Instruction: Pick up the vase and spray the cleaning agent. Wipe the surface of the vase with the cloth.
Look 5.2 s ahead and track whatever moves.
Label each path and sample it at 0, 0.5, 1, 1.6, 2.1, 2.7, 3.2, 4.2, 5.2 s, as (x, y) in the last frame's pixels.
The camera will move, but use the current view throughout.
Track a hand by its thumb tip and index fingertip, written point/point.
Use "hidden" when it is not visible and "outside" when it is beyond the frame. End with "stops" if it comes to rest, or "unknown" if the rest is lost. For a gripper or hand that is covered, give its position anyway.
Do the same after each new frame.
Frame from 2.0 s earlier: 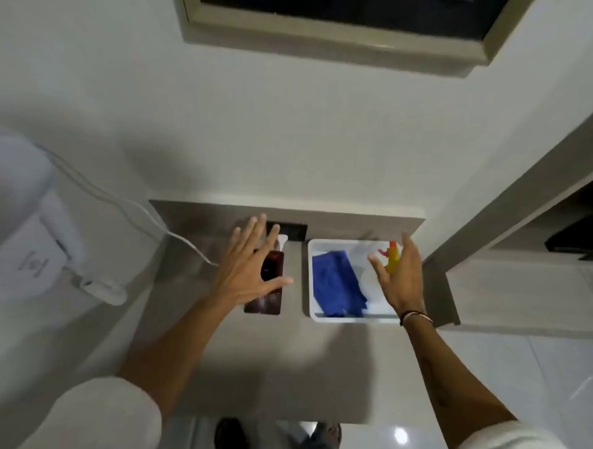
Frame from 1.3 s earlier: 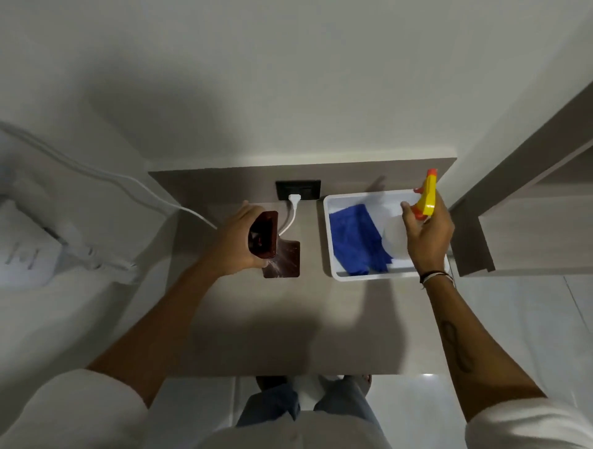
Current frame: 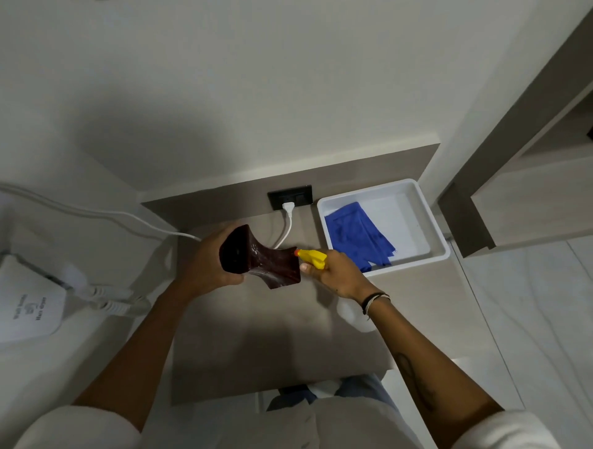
dark red vase: (260, 259) (263, 267) (260, 265) (267, 267) (261, 270) (274, 272) (267, 275) (276, 268) (279, 270)
spray bottle with yellow nozzle: (343, 294) (349, 302) (330, 308) (350, 313) (327, 315) (356, 319) (340, 321) (399, 265) (407, 216)
left hand: (245, 282)/(242, 226) (258, 254)/(238, 228) (252, 242)/(242, 222) (239, 284)/(245, 225) (255, 258)/(239, 246) (251, 292)/(252, 228) (255, 283)/(250, 244) (271, 283)/(263, 246) (280, 294)/(265, 238)
right hand: (301, 264)/(301, 256) (307, 271)/(304, 257) (286, 279)/(286, 269) (297, 288)/(302, 272) (284, 293)/(287, 282) (299, 297)/(308, 278) (298, 307)/(304, 297) (384, 238)/(386, 226) (343, 248)/(346, 215)

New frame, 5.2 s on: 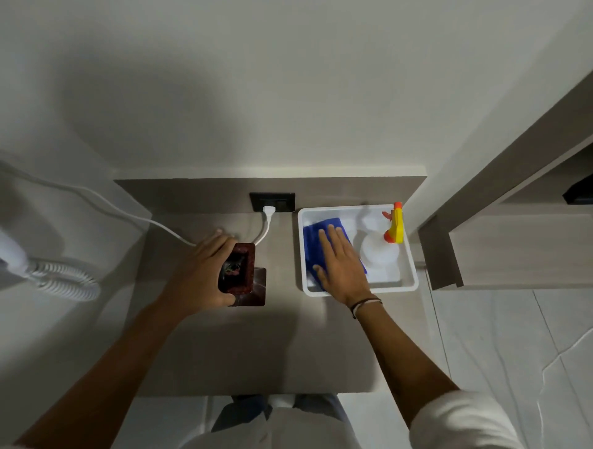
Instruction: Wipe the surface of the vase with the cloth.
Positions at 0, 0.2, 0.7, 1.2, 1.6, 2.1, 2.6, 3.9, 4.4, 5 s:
dark red vase: (243, 276) (243, 274) (239, 279) (213, 279) (220, 282) (222, 283) (225, 294) (216, 290) (221, 288) (223, 298)
blue cloth: (324, 243) (324, 243) (329, 246) (248, 290) (232, 292) (253, 291) (269, 316) (261, 297) (266, 287) (269, 314)
left hand: (240, 300)/(236, 240) (241, 298)/(235, 236) (232, 300)/(230, 245) (200, 307)/(208, 253) (202, 307)/(212, 254) (202, 308)/(214, 254) (213, 297)/(204, 242) (187, 318)/(191, 263) (188, 315)/(189, 264) (208, 325)/(184, 254)
right hand: (314, 263)/(323, 230) (306, 270)/(316, 230) (333, 240)/(335, 226) (233, 316)/(241, 271) (221, 321)/(244, 271) (235, 316)/(255, 273) (274, 304)/(287, 283) (247, 323)/(260, 283) (261, 314)/(273, 276) (274, 302)/(289, 273)

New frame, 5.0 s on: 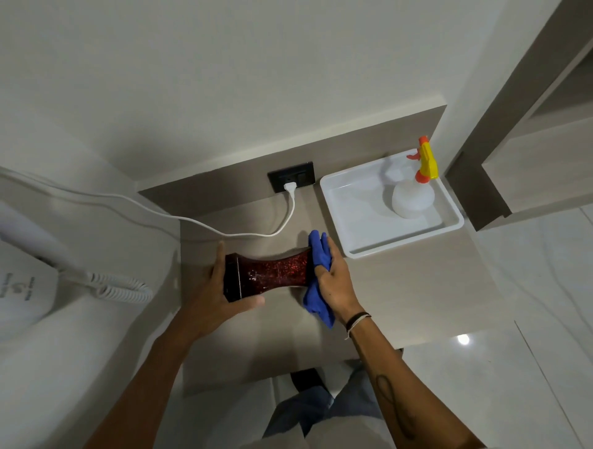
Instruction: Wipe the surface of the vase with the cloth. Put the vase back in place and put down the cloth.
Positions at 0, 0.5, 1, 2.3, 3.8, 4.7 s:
dark red vase: (270, 274) (279, 272) (255, 273) (266, 269) (278, 261) (284, 244)
blue cloth: (319, 280) (250, 272) (276, 267) (306, 258) (329, 267) (359, 206)
left hand: (263, 299)/(222, 238) (250, 301)/(236, 263) (245, 304)/(236, 263) (253, 294)/(231, 245) (265, 285)/(245, 232) (310, 257)/(268, 213)
right hand: (320, 269)/(327, 238) (259, 311)/(250, 261) (278, 304)/(271, 257) (303, 275)/(309, 236) (335, 271)/(332, 238) (342, 228)/(343, 200)

